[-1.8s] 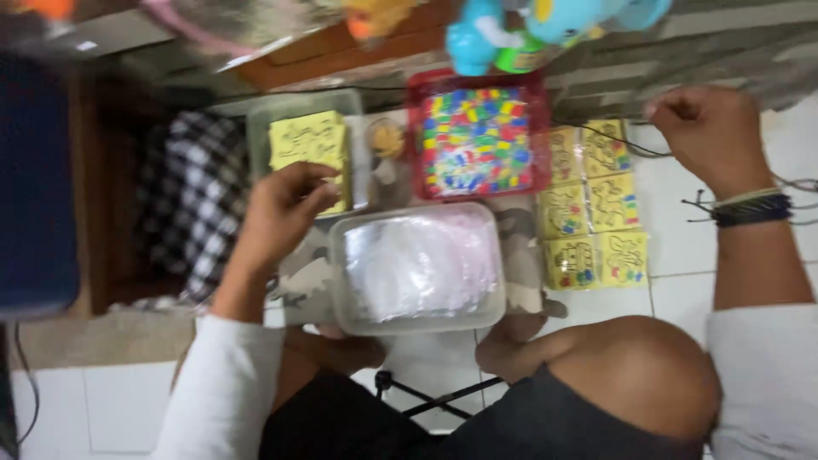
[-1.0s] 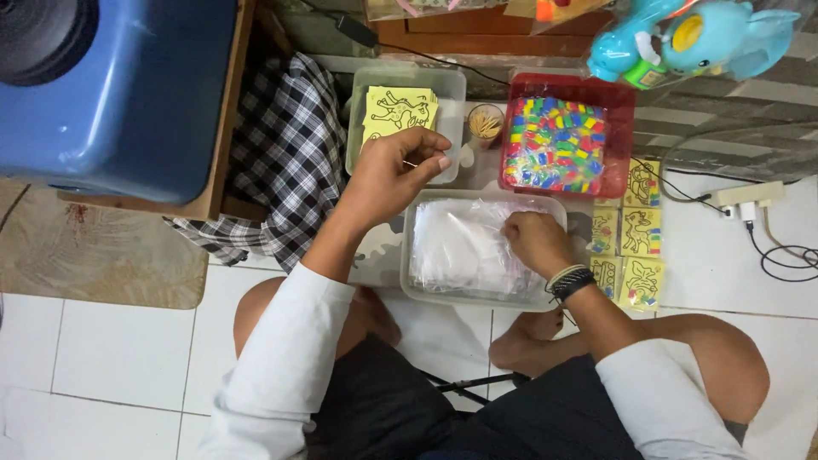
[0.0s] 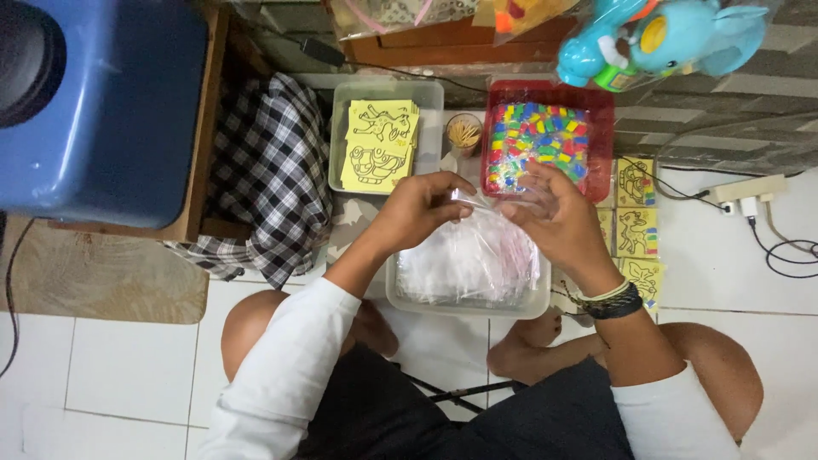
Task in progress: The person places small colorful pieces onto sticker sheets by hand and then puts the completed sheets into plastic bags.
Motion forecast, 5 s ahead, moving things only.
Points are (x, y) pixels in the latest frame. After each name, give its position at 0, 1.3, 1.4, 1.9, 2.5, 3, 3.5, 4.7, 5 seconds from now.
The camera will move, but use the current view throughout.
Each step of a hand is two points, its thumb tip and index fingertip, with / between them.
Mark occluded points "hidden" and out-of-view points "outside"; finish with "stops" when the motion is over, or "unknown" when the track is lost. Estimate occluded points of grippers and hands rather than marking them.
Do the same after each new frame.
yellow deer picture card: (381, 121) (381, 121) (381, 121) (381, 121) (381, 128) (445, 176) (573, 96) (510, 159) (498, 160)
clear plastic bag: (492, 215) (491, 215) (490, 215) (311, 93) (282, 79) (372, 91) (470, 147) (492, 170) (501, 156)
left hand: (463, 215)/(473, 193) (475, 223)/(478, 213) (474, 223)/(477, 217) (315, 123)/(308, 112) (289, 117)/(284, 103) (368, 121)/(368, 114) (449, 164)/(455, 158) (481, 186)/(480, 179) (482, 177)/(478, 176)
right hand: (501, 208)/(531, 163) (495, 229)/(499, 219) (496, 222)/(499, 216) (384, 149)/(382, 125) (386, 157)/(389, 116) (464, 170)/(461, 144) (629, 87)/(651, 84) (531, 129)/(545, 114) (566, 106)/(552, 111)

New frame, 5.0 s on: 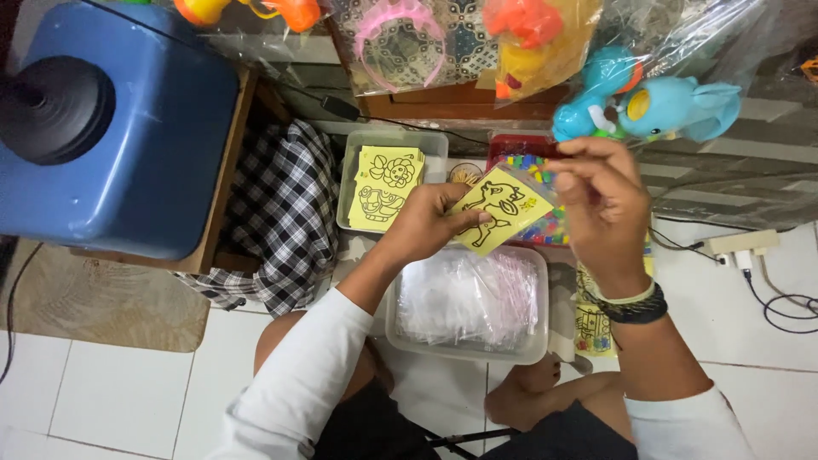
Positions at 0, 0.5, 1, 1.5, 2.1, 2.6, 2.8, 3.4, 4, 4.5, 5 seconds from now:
yellow deer picture card: (498, 210) (466, 230) (473, 214) (461, 207) (458, 207) (462, 208) (472, 217) (478, 228) (489, 225) stops
clear plastic bag: (501, 204) (474, 221) (480, 204) (467, 194) (463, 193) (469, 194) (481, 205) (485, 217) (496, 213) (489, 206) (489, 205)
strip of small colorful pieces: hidden hidden hidden hidden (529, 197) (587, 167) (551, 178) (529, 196) (486, 232) (480, 227) (481, 228)
left hand: (484, 223)/(480, 221) (482, 218)/(487, 205) (457, 219)/(458, 210) (439, 212)/(433, 209) (437, 212)/(437, 204) (447, 210)/(429, 213) (456, 222)/(446, 219) (462, 233)/(464, 221) (469, 231)/(466, 231) (489, 225)/(486, 212) (459, 184)/(458, 151)
right hand: (557, 169)/(545, 171) (507, 219)/(512, 201) (547, 179)/(549, 178) (536, 210)/(536, 207) (536, 198)/(534, 198) (621, 169)/(633, 159) (579, 177)/(578, 170) (560, 189)/(561, 184) (545, 180)/(535, 156) (516, 198)/(513, 198) (528, 170)/(512, 188)

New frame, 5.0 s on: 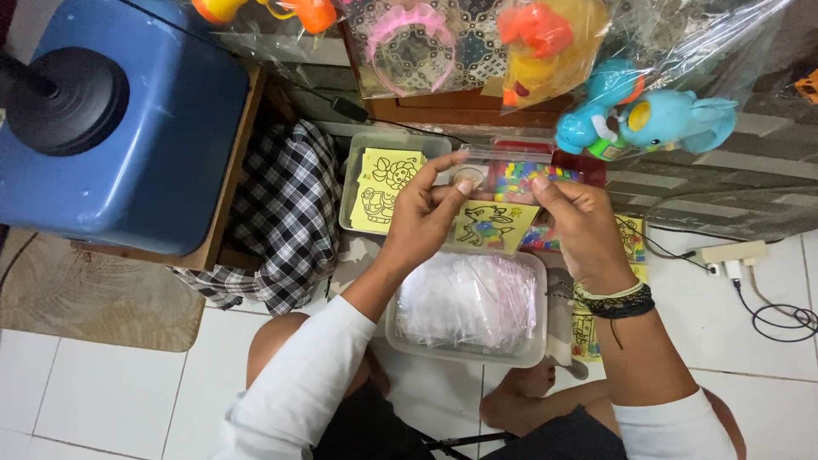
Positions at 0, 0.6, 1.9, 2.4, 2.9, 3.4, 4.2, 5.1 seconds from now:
yellow deer picture card: (491, 226) (454, 200) (401, 189) (415, 197) (469, 221) (481, 226) (479, 237) (486, 237)
clear plastic bag: (496, 208) (457, 185) (405, 173) (420, 181) (475, 210) (488, 215) (485, 226) (491, 229)
strip of small colorful pieces: (487, 231) (454, 210) (398, 201) (409, 209) (459, 228) (472, 232) (474, 247) (479, 243)
wooden toothpick: hidden hidden hidden (497, 173) (520, 175) (522, 196) (526, 192) (503, 208)
left hand: (467, 187)/(467, 155) (445, 190)/(442, 155) (391, 174)/(393, 156) (407, 181)/(407, 163) (461, 212)/(463, 196) (474, 215)/(486, 198) (473, 222)/(482, 203) (477, 229)/(490, 209)
right hand: (535, 175)/(518, 193) (523, 172)/(516, 170) (484, 175)/(481, 173) (510, 172)/(514, 167) (544, 175)/(552, 166) (533, 190)/(546, 178) (543, 195)/(548, 185) (511, 210)/(514, 201)

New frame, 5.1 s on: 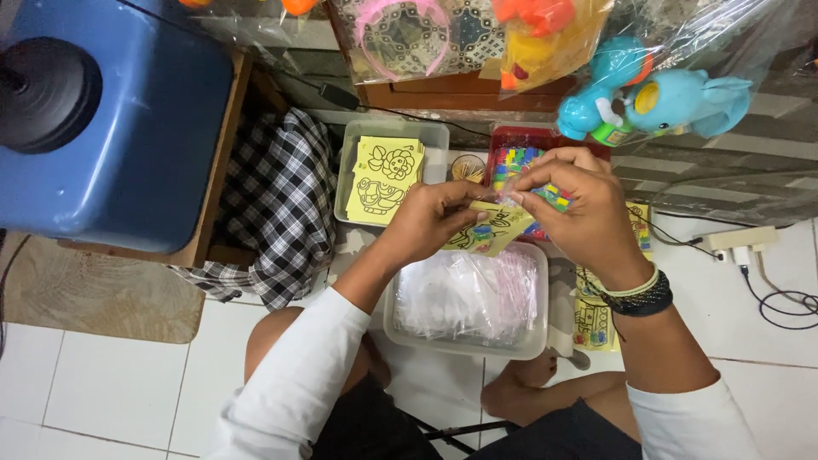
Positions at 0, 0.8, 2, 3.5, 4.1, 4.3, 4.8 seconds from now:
yellow deer picture card: (489, 227) (487, 226) (489, 218) (477, 201) (484, 203) (500, 199) (690, 220)
clear plastic bag: (495, 218) (493, 215) (496, 197) (477, 201) (484, 203) (500, 199) (690, 220)
strip of small colorful pieces: (482, 234) (489, 235) (491, 226) (478, 207) (487, 214) (502, 209) (677, 233)
left hand: (480, 219)/(493, 198) (486, 211)/(497, 188) (473, 189)/(449, 116) (464, 189)/(465, 179) (454, 186)/(456, 175) (460, 185)/(461, 168) (465, 188)/(465, 175)
right hand: (516, 198)/(518, 189) (517, 191)/(525, 157) (537, 169)/(523, 182) (506, 191)/(507, 187) (515, 195)/(525, 167) (529, 187)/(538, 164) (699, 219)/(711, 207)

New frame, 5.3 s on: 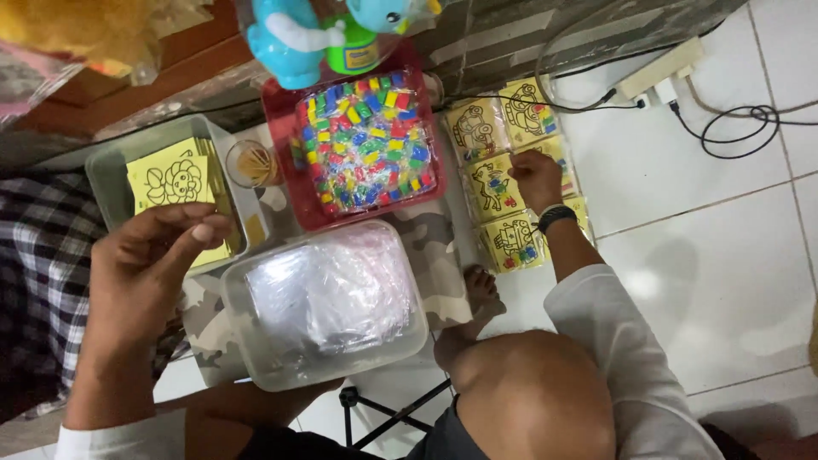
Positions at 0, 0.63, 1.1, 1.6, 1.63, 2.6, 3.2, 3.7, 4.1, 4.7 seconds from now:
yellow deer picture card: (496, 185) (486, 200) stops
yellow flower picture card: (169, 178) (169, 178) (169, 178) (169, 178) (169, 178) (169, 178) (169, 178) (169, 178) (177, 189) (160, 224)
clear plastic bag: (496, 185) (486, 200) stops
clear plastic bag: hidden hidden (352, 280) (322, 288) (315, 292) (248, 275) (262, 279) (216, 255) (8, 322) outside
left hand: (207, 232)/(208, 212) (239, 260)/(242, 239) (328, 285)/(324, 262) (287, 287)/(294, 275) (280, 291)/(286, 280) (244, 298)/(254, 281) (258, 299)/(260, 292) (196, 274)/(199, 264) outside outside
right hand: (514, 173)/(513, 164) (518, 161)/(522, 161) (491, 108)/(486, 82) (313, 297)/(304, 225) (307, 304)/(299, 219) (259, 298)/(248, 231) (262, 324)/(238, 285) (241, 262)/(243, 249) (206, 214)/(189, 161) (171, 215)/(158, 189)

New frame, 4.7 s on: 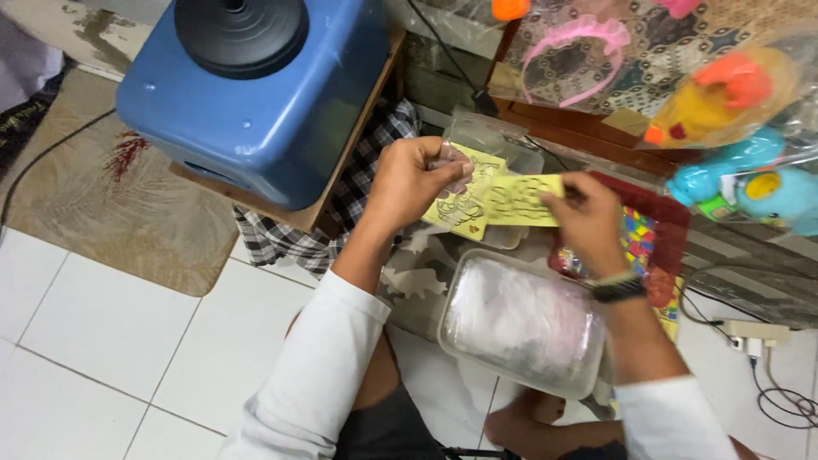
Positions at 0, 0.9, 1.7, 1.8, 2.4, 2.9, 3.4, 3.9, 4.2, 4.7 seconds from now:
yellow flower picture card: (524, 201) (667, 261) (647, 272) (640, 279) (606, 285) (585, 249) (578, 232) (570, 231) (585, 239) (603, 253)
clear plastic bag: (470, 153) (598, 276) (608, 272) (616, 273) (608, 274) (596, 236) (589, 216) (582, 214) (596, 223) (612, 243)
strip of small colorful pieces: hidden hidden hidden hidden hidden hidden hidden (618, 236) (722, 221) (709, 241)
left hand: (466, 171)/(469, 167) (599, 279)/(589, 278) (602, 278)/(603, 268) (609, 279)/(605, 278) (616, 286)/(627, 269) (574, 258)/(577, 245) (560, 237)/(565, 230) (555, 236)/(558, 226) (567, 241)/(567, 236) (585, 257)/(582, 252)
right hand: (538, 201)/(550, 183) (709, 259)/(719, 251) (695, 258)/(701, 256) (686, 267)/(688, 263) (644, 276)/(644, 273) (688, 242)/(685, 231) (568, 238)/(586, 239) (634, 243)/(622, 234) (734, 241)/(752, 234) (741, 251)/(742, 237)

